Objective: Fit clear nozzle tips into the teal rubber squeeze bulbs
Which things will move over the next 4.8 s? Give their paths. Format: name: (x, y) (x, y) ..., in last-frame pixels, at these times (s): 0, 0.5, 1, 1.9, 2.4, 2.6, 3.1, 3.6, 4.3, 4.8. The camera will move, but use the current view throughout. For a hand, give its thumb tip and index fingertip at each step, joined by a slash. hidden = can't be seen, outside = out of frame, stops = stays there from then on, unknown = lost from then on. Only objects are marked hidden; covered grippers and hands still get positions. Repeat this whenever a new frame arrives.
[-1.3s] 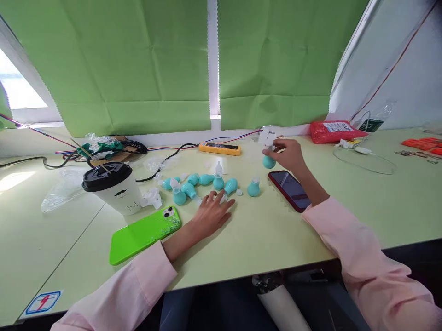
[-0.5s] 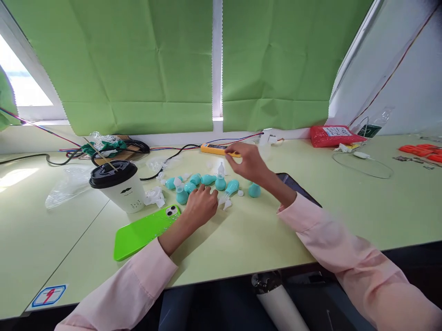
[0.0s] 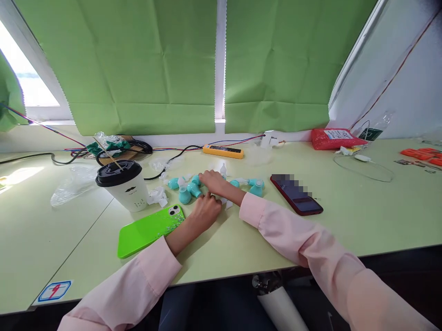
teal rubber squeeze bulb: (196, 181) (215, 188) (251, 204) hidden hidden (244, 224) (248, 206) (244, 196) (244, 192) (244, 192)
clear plastic nozzle connector: hidden hidden hidden hidden hidden hidden hidden (233, 192) (234, 208) (233, 203)
left hand: (212, 207)/(214, 208) (213, 202)/(216, 201) (212, 200)/(213, 203) (211, 175)/(215, 174) (223, 175)/(223, 173) (224, 173)/(223, 170) (218, 172)/(221, 171) (230, 192)/(231, 193) (230, 204)/(228, 201) (226, 204)/(226, 199)
right hand: (210, 183)/(204, 181) (216, 196)/(209, 183) (259, 206)/(259, 209) (228, 208)/(231, 211) (226, 220)/(232, 224) (236, 236)/(235, 228) (244, 211)/(240, 196) (240, 197)/(240, 183) (231, 212)/(228, 205) (235, 208)/(234, 201)

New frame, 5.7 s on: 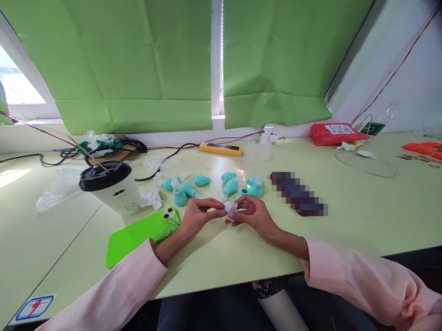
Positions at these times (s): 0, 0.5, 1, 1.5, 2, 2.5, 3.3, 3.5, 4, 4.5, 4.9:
teal rubber squeeze bulb: (242, 194) (242, 194) (242, 194) (242, 194) (242, 194) (242, 194) (242, 194) (242, 194) (242, 194) (247, 194) (221, 213)
clear plastic nozzle connector: (231, 211) (234, 208) (239, 198) (241, 194) (240, 198) (235, 210) (249, 186) (257, 184) (251, 185) (252, 186) (240, 209)
clear nozzle tip: hidden hidden (227, 205) (227, 204) (225, 207) (225, 211) (211, 211) stops
left hand: (228, 214)/(226, 209) (230, 214)/(235, 206) (221, 205)/(230, 190) (227, 210)/(228, 198) (227, 213)/(226, 205) (222, 213)/(228, 211) (206, 214)/(204, 207) (176, 224)/(169, 221) (189, 207)/(185, 210) (248, 196)/(244, 195) (229, 220)/(226, 213)
right hand: (232, 216)/(237, 208) (234, 209)/(240, 206) (238, 201)/(243, 197) (238, 199)/(242, 194) (239, 204)/(241, 191) (235, 220)/(236, 208) (250, 190)/(256, 186) (252, 188)/(259, 183) (248, 190)/(253, 183) (252, 188)/(251, 184) (242, 218)/(237, 206)

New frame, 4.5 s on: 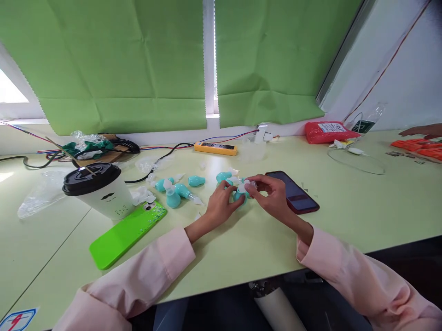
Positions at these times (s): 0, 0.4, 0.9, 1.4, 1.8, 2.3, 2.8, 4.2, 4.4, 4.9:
teal rubber squeeze bulb: (239, 196) (210, 219) (207, 222) (207, 219) (181, 201) (177, 204) (191, 214) (199, 223) (198, 223) (196, 220)
clear plastic nozzle connector: (245, 187) (234, 211) (227, 222) (226, 215) (198, 194) (195, 195) (211, 211) (216, 221) stops
clear nozzle tip: (204, 214) (204, 214) (204, 214) (204, 214) (204, 214) (188, 219) (220, 208) (222, 221) (221, 221) (223, 218)
left hand: (242, 197)/(238, 195) (223, 223)/(220, 215) (224, 230)/(222, 221) (222, 223)/(219, 213) (197, 199)/(197, 197) (193, 201)/(193, 201) (211, 214)/(211, 215) (218, 226)/(220, 222) stops
right hand: (245, 188)/(245, 185) (235, 220)/(230, 207) (231, 227)/(226, 219) (227, 222)/(222, 207) (222, 210)/(213, 200) (193, 223)/(189, 215) (225, 214)/(223, 204) (227, 229)/(232, 230) (225, 231)/(233, 231) (224, 228)/(231, 223)

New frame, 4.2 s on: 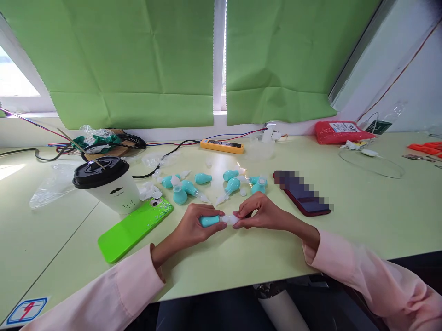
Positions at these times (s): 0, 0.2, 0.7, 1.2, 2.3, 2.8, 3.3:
teal rubber squeeze bulb: (209, 221) (208, 222) (207, 218) (211, 190) (215, 181) stops
clear plastic nozzle connector: (225, 220) (225, 220) (224, 217) (223, 182) (217, 172) stops
clear nozzle tip: (233, 220) (232, 221) (234, 217) (230, 179) (217, 165) stops
left hand: (228, 225)/(229, 221) (228, 224)/(229, 221) (226, 223)/(227, 219) (222, 187)/(220, 182) (220, 178)/(217, 167) (196, 164)/(204, 163) (205, 164)/(207, 159)
right hand: (237, 228)/(242, 230) (235, 230)/(243, 230) (234, 227)/(242, 223) (269, 182)/(267, 175) (258, 166)/(254, 167) (264, 162)/(260, 160) (268, 165)/(269, 159)

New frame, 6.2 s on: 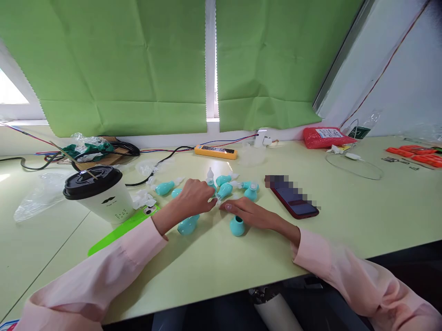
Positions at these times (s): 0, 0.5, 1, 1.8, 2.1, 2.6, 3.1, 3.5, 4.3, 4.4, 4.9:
teal rubber squeeze bulb: (237, 226) (237, 226) (237, 226) (238, 220) (242, 219) (241, 219) hidden hidden hidden hidden (242, 210)
teal squeeze bulb with clear fitting: (188, 224) (194, 226) (194, 226) (194, 226) (194, 226) (194, 226) (194, 226) (194, 226) (198, 229) (199, 230) (202, 232)
clear plastic nozzle connector: hidden hidden hidden hidden hidden (209, 223) (209, 223) (213, 221) (215, 214) stops
left hand: (215, 199)/(205, 201) (227, 163)/(231, 161) (228, 174)/(229, 171) (233, 229)/(228, 228) (227, 225)/(222, 222) (189, 186)/(186, 186) (188, 190)/(190, 186) (195, 184)/(199, 181) (204, 219)/(211, 220) (203, 217)/(210, 218) (217, 230)/(221, 232)

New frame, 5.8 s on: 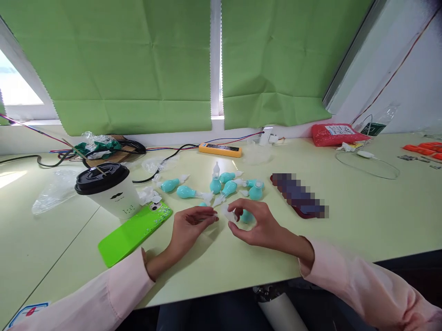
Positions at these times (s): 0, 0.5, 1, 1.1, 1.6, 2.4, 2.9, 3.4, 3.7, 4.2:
clear plastic nozzle connector: (228, 212) (224, 218) stops
left hand: (217, 219)/(214, 212) (216, 220)/(212, 214) (214, 221)/(212, 215) (214, 220)/(212, 215) (214, 220)/(213, 216) (213, 222)/(213, 217) (214, 230)/(220, 226) (212, 228)/(209, 220) (210, 229)/(204, 224) (213, 224)/(201, 219)
right hand: (232, 222)/(227, 213) (227, 232)/(226, 215) (224, 230)/(225, 215) (224, 231)/(225, 216) (223, 230)/(227, 217) (225, 225)/(224, 213) (226, 223)/(218, 220) (226, 221)/(221, 214) (224, 224)/(222, 214) (224, 225)/(222, 216)

